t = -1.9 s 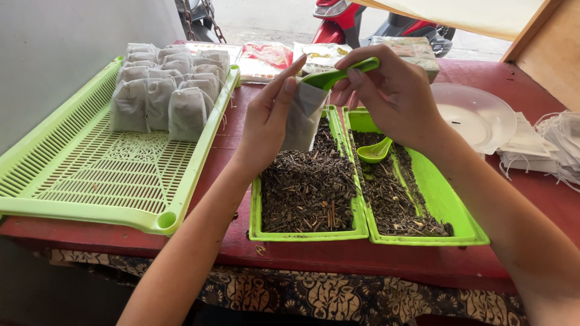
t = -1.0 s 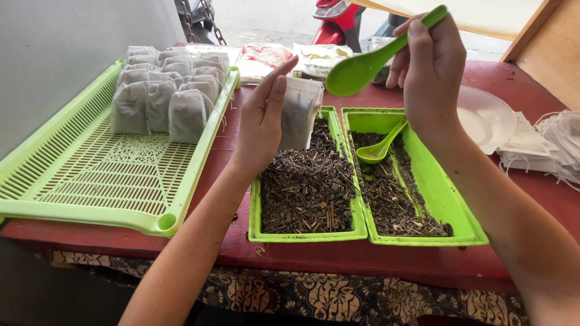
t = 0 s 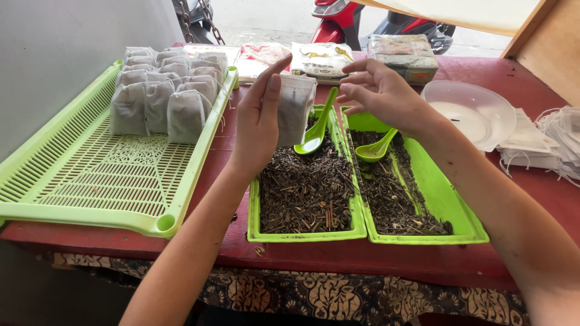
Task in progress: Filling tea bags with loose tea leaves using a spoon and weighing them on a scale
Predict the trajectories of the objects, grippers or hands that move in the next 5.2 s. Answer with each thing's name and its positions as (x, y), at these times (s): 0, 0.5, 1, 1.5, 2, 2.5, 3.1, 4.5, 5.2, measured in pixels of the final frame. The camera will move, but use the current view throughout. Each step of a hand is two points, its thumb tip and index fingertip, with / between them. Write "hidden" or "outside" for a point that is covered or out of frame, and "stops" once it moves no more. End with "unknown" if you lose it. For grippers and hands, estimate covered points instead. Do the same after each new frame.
white drawstring tea bag: (294, 110) (301, 112) (317, 104) (316, 101) (319, 104) (317, 102) (321, 92) (328, 90) (323, 100)
left hand: (275, 80)/(288, 59) (286, 85)/(303, 64) (310, 101)/(308, 70) (307, 101)/(304, 103) (320, 112)/(321, 89) (324, 106)/(318, 93) (319, 111)/(316, 100) (295, 93)/(287, 56) (289, 91)/(285, 62)
right hand: (343, 89)/(341, 74) (329, 112)/(321, 105) (335, 92)/(328, 93) (337, 92)/(335, 90) (330, 100)/(321, 91) (324, 115)/(321, 104) (331, 108)/(321, 87) (340, 94)/(344, 65) (336, 101)/(344, 73)

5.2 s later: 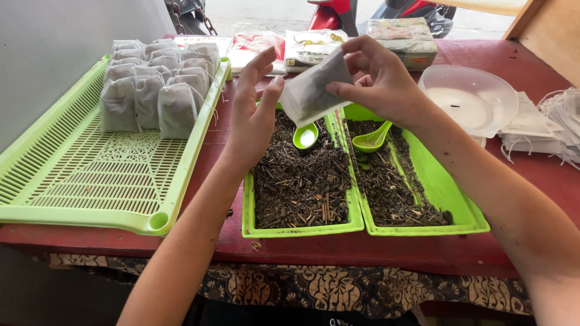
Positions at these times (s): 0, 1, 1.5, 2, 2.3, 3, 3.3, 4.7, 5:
white drawstring tea bag: (316, 89) (318, 86) (322, 57) (321, 79) (311, 81) (301, 102) (300, 104) (301, 111) (300, 111)
left hand: (280, 81)/(275, 50) (281, 82)/(270, 49) (291, 84)/(278, 59) (312, 94)/(308, 81) (305, 99)/(297, 92) (283, 77)/(286, 86) (291, 81)/(283, 85) (302, 91)/(293, 93) (293, 85)/(295, 87)
right hand: (330, 90)/(338, 60) (330, 88)/(330, 68) (339, 77)/(347, 54) (324, 106)/(315, 83) (327, 97)/(315, 78) (328, 83)/(327, 87) (329, 82)/(329, 82) (331, 79)/(332, 82) (333, 75)/(334, 77)

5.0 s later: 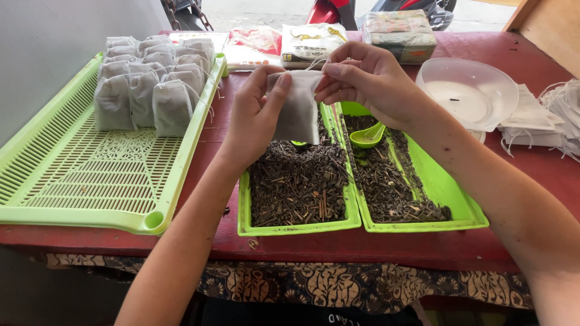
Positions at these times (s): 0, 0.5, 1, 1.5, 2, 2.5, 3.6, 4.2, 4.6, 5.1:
white drawstring tea bag: (295, 107) (302, 118) (297, 116) (295, 121) (295, 118) (298, 111) (311, 70) (309, 82) (307, 87) (314, 79)
left hand: (288, 79)/(291, 82) (304, 90)/(303, 89) (298, 93)/(294, 98) (295, 99)/(311, 86) (298, 95)/(298, 93) (295, 84)/(297, 74) (302, 95)/(299, 80) (305, 93)/(304, 80) (301, 93)/(300, 88) (312, 98)/(310, 89)
right hand: (329, 69)/(330, 71) (324, 79)/(324, 79) (331, 68)/(337, 68) (337, 70)/(344, 74) (339, 63)/(347, 68) (308, 103)/(308, 110) (312, 104)/(306, 90) (312, 115)/(308, 97) (308, 106)/(306, 88) (318, 93)/(317, 79)

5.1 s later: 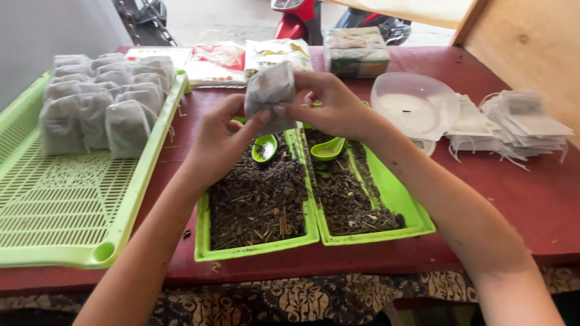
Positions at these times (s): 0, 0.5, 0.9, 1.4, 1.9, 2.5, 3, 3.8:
white drawstring tea bag: (271, 97) (280, 85) (371, 57) (411, 67) (404, 76) (402, 78) (407, 75) (407, 75)
left hand: (271, 115)/(269, 106) (278, 100)/(278, 97) (363, 58)/(353, 71) (402, 66)/(396, 65) (397, 74)/(389, 75) (397, 71)/(379, 72) (399, 66)/(385, 67) (390, 58)/(376, 73)
right hand: (276, 110)/(274, 97) (283, 97)/(290, 94) (379, 53)/(383, 46) (415, 63)/(427, 59) (415, 74)/(419, 71) (424, 70)/(425, 67) (462, 97)/(466, 110) (424, 172)/(420, 148)

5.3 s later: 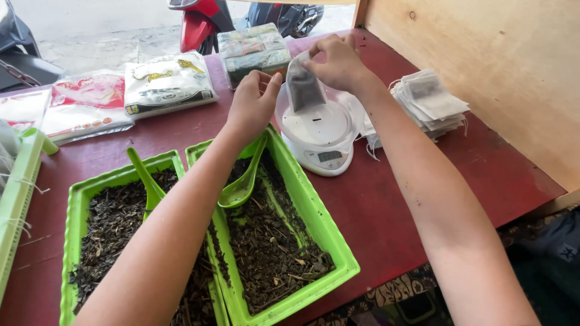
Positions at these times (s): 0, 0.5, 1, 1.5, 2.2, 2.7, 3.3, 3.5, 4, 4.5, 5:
white drawstring tea bag: (304, 83) (307, 68) (300, 59) (296, 53) (295, 57) (296, 56) (298, 58) (298, 59) (307, 66) (303, 78) (303, 82)
left hand: (279, 75)/(275, 86) (302, 88)/(287, 63) (294, 85)/(288, 82) (292, 80)/(285, 78) (290, 78)/(290, 84) (289, 79)/(283, 88) (289, 82)/(293, 84) (292, 80)/(287, 79) (303, 83)/(295, 85) (294, 85)/(287, 79) (284, 80)/(278, 78)
right hand: (299, 62)/(309, 63) (308, 43)/(316, 46) (349, 82)/(348, 76) (347, 171)/(344, 163) (348, 179)/(338, 163) (349, 179)/(341, 166) (348, 176)/(342, 166) (367, 173)/(361, 169) (314, 60)/(315, 56) (312, 72)/(315, 70) (312, 64)/(316, 47)

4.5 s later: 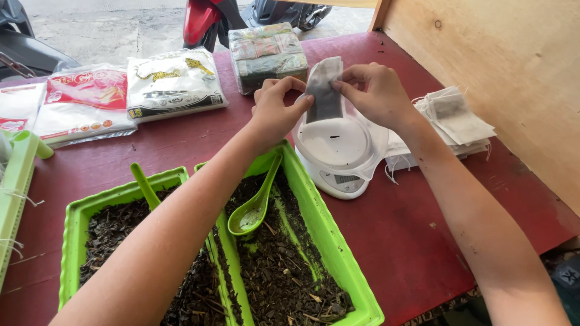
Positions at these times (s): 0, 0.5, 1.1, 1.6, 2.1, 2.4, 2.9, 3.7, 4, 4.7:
white drawstring tea bag: (324, 91) (324, 95) (324, 95) (324, 95) (324, 95) (324, 95) (324, 95) (339, 97) (320, 138) outside
left hand: (315, 98)/(307, 91) (304, 92)/(296, 88) (299, 83)/(296, 79) (295, 83)/(294, 81) (295, 83)/(295, 80) (298, 83)/(297, 81) (319, 84)/(301, 83) (338, 80)/(329, 80) (316, 111)/(305, 109) outside
right hand: (334, 85)/(337, 82) (337, 78)/(342, 59) (390, 80)/(386, 73) (390, 80)/(384, 76) (382, 85)/(377, 82) (383, 86)/(376, 83) (386, 85)/(381, 81) (367, 97)/(363, 83) (330, 114)/(332, 117) outside/(38, 194)

